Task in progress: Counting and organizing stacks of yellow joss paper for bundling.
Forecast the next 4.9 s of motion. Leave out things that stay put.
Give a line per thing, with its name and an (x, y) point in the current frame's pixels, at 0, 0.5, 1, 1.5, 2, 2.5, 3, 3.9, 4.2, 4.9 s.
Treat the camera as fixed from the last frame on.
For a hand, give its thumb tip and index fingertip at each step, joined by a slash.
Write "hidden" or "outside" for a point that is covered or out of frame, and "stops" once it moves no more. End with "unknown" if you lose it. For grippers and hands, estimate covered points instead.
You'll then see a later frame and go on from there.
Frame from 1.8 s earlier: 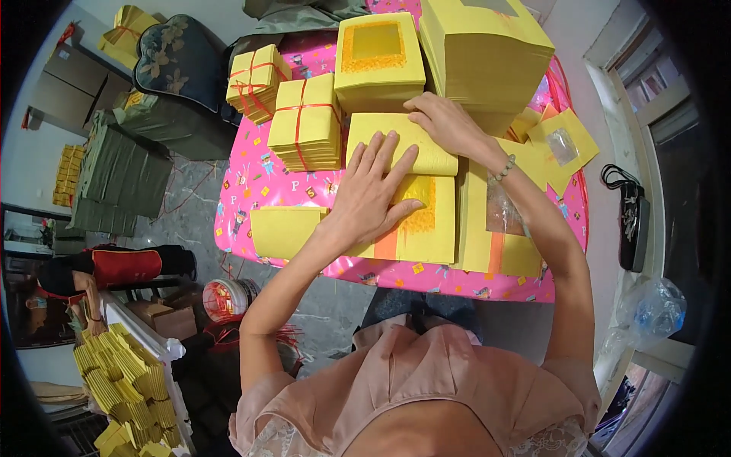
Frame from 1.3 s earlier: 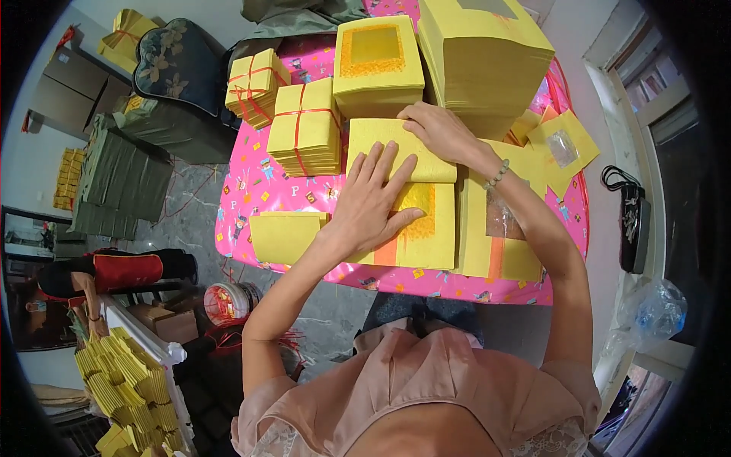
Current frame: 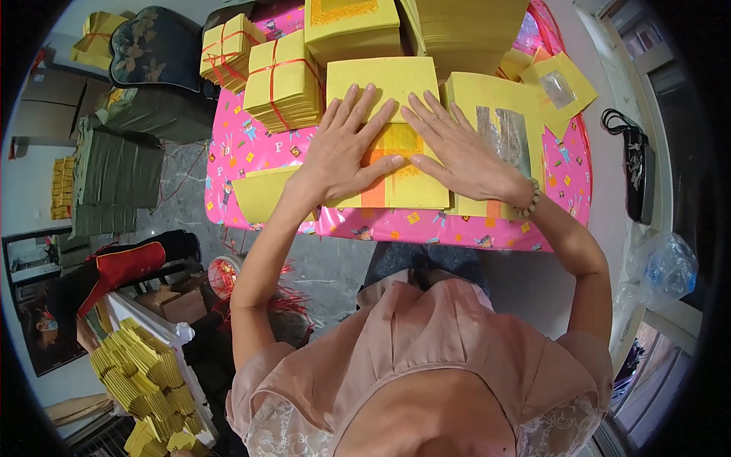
bunch of yellow joss paper with gold foil: (383, 89) (380, 89) (369, 84) (270, 174) (284, 188) (284, 187) (267, 197) stops
bunch of yellow joss paper with gold foil: (391, 142) (391, 142) (391, 142) (391, 142) (391, 142) (391, 142) (383, 136) (383, 124) (383, 121) (380, 112)
left hand: (399, 160)/(392, 101) (380, 152)/(373, 102) (342, 87)/(313, 81) (242, 202)/(233, 182) (263, 207)/(251, 195) (253, 204)/(232, 195) (364, 204)/(356, 175) (361, 186)/(370, 167) (365, 188)/(371, 165) (361, 165)/(359, 130)
right hand: (415, 157)/(407, 109) (408, 135)/(401, 103) (401, 108)/(412, 107) (413, 156)/(408, 140) (420, 160)/(415, 145) (419, 206)/(412, 173) (460, 209)/(449, 177) (445, 195)/(446, 154) (438, 196)/(434, 163) (434, 120)/(441, 119)

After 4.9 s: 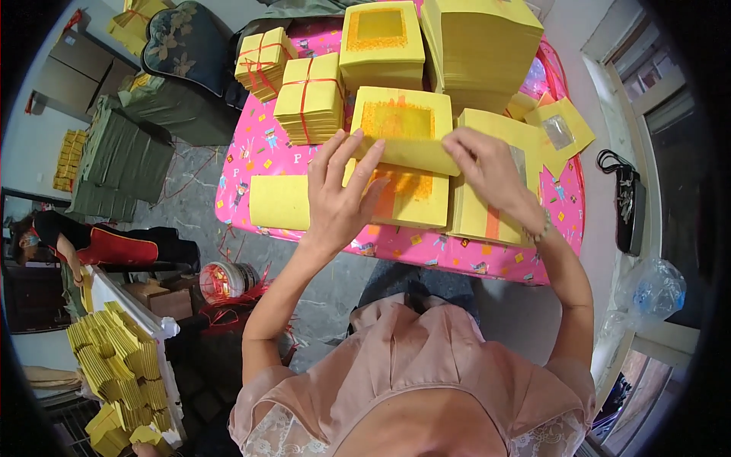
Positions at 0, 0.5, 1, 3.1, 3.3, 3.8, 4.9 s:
bunch of yellow joss paper with gold foil: (402, 135) (409, 117) (408, 119) (405, 114) (403, 114) (388, 118) (293, 196)
left hand: (379, 180)/(384, 146) (418, 170)/(415, 121) (419, 171)/(415, 124) (399, 172)/(396, 121) (386, 138)/(381, 105) (364, 118)/(342, 104) (271, 208)/(257, 199)
right hand: (447, 147)/(453, 148) (434, 93)/(442, 96) (408, 98)/(411, 94) (422, 164)/(411, 133) (423, 149)/(416, 127) (411, 153)/(410, 143) (429, 196)/(427, 179)

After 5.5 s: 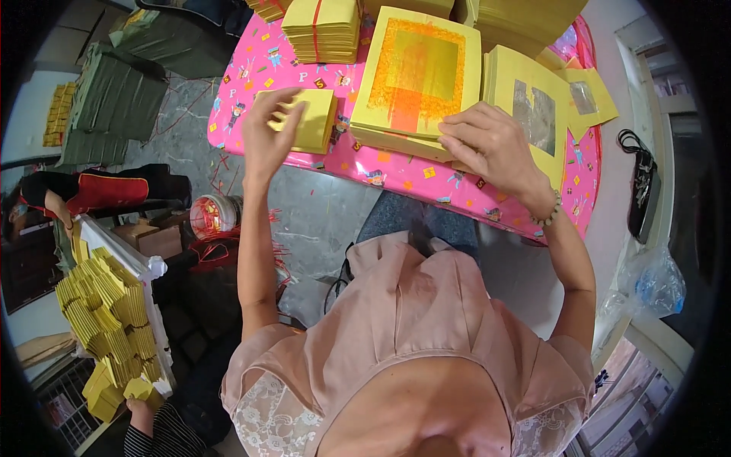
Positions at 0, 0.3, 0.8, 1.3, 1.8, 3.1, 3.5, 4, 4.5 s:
bunch of yellow joss paper with gold foil: (418, 71) (421, 68) (422, 67) (423, 68) (426, 53) (427, 45) (430, 40) stops
left hand: (304, 110)/(298, 91) (380, 127)/(381, 104) (380, 118)/(380, 108) (379, 115)/(375, 110) (386, 90)/(376, 60) unknown
right hand: (447, 142)/(450, 132) (449, 133)/(447, 128) (450, 127)/(447, 127) (450, 128)/(447, 128) (455, 98)/(457, 91) (432, 23)/(430, 21) (433, 23)/(431, 21) (448, 94)/(448, 56) (442, 109)/(440, 63)

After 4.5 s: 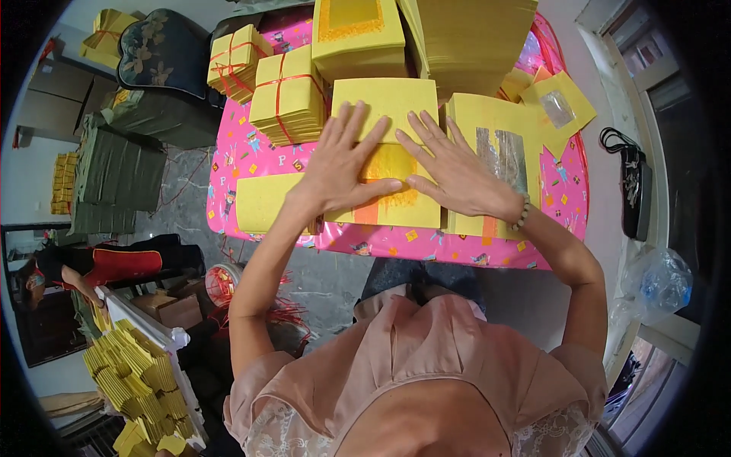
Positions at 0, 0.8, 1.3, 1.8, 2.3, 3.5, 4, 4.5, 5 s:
bunch of yellow joss paper with gold foil: (385, 109) (376, 97) (297, 149) (280, 197) (281, 196) (263, 204) stops
bunch of yellow joss paper with gold foil: (388, 163) (388, 163) (388, 163) (388, 163) (388, 163) (381, 147) (384, 151) (384, 119) (384, 111)
left hand: (397, 187)/(385, 119) (340, 108)/(310, 101) (263, 171)/(254, 151) (254, 211)/(248, 200) (259, 215)/(241, 204) (354, 204)/(349, 194) (348, 193)/(344, 190) (392, 187)/(389, 140) (408, 168)/(393, 115)
right hand: (410, 179)/(400, 131) (404, 129)/(403, 115) (400, 167)/(393, 143) (413, 175)/(410, 160) (417, 206)/(416, 185) (414, 200)/(414, 199) (412, 209)/(410, 193) (407, 97)/(415, 95) (390, 81)/(390, 79)

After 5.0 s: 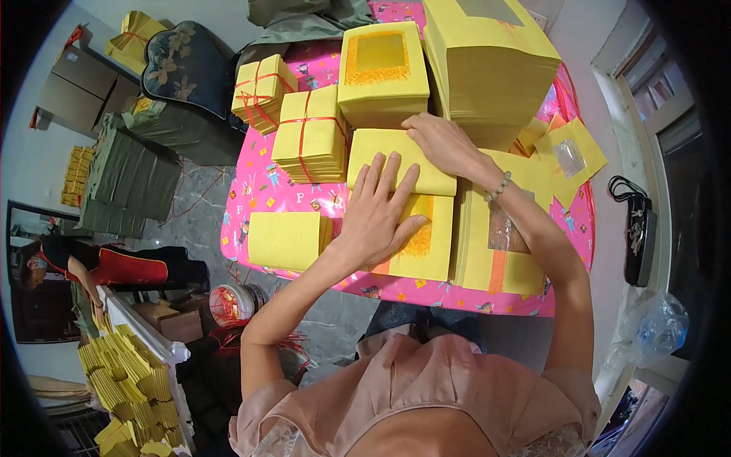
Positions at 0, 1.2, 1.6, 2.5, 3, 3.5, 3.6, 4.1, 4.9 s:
bunch of yellow joss paper with gold foil: (404, 160) (403, 161) (405, 164) (390, 165) (278, 228) (290, 236) (291, 236) (292, 240) (280, 239)
bunch of yellow joss paper with gold foil: (419, 213) (419, 213) (419, 213) (419, 213) (419, 213) (419, 213) (419, 213) (419, 213) (393, 210)
left hand: (423, 218)/(413, 166) (423, 221)/(414, 168) (401, 223)/(401, 172) (364, 154)/(344, 140) (251, 237)/(246, 222) (267, 242)/(261, 231) (268, 243)/(262, 233) (270, 245)/(265, 221) (315, 244)/(288, 216)
right hand: (411, 130)/(412, 126) (419, 223)/(422, 179) (418, 234)/(425, 181) (413, 189)/(416, 184) (425, 216)/(420, 202) (429, 215)/(427, 202) (430, 215)/(428, 203) (424, 273)/(428, 249) (425, 257)/(427, 253)

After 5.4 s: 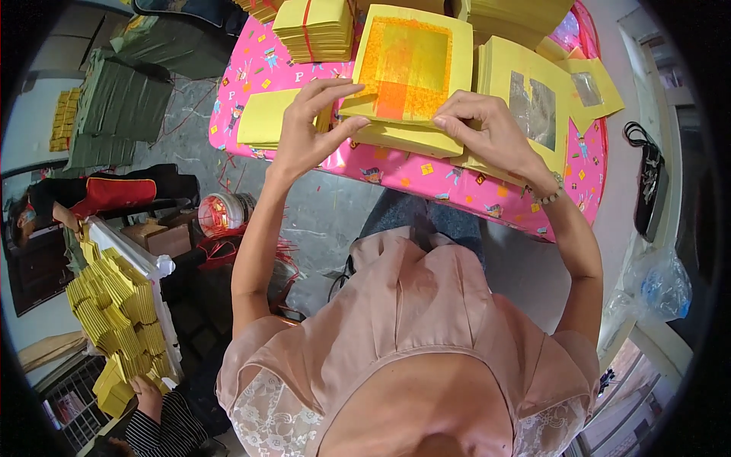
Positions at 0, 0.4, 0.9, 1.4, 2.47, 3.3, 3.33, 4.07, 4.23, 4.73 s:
bunch of yellow joss paper with gold foil: (409, 65) (411, 66) (413, 63) (419, 34) (419, 41) (419, 35) (419, 35) (417, 27) (409, 28) (284, 77)
left hand: (361, 118)/(358, 85) (368, 123)/(369, 102) (373, 109)/(362, 99) (426, 92)/(428, 41) (430, 91)/(429, 44) (425, 93)/(424, 45) (421, 96)/(423, 47) (377, 28)/(356, 16) (376, 26)/(348, 19) (249, 94)/(239, 80)
right hand: (440, 122)/(441, 123) (440, 122)/(442, 124) (439, 131)/(438, 112) (447, 15)/(452, 15) (426, 21)/(427, 19) (431, 112)/(437, 62) (431, 111)/(437, 62) (440, 60)/(451, 59) (438, 56)/(451, 60) (434, 90)/(428, 70)

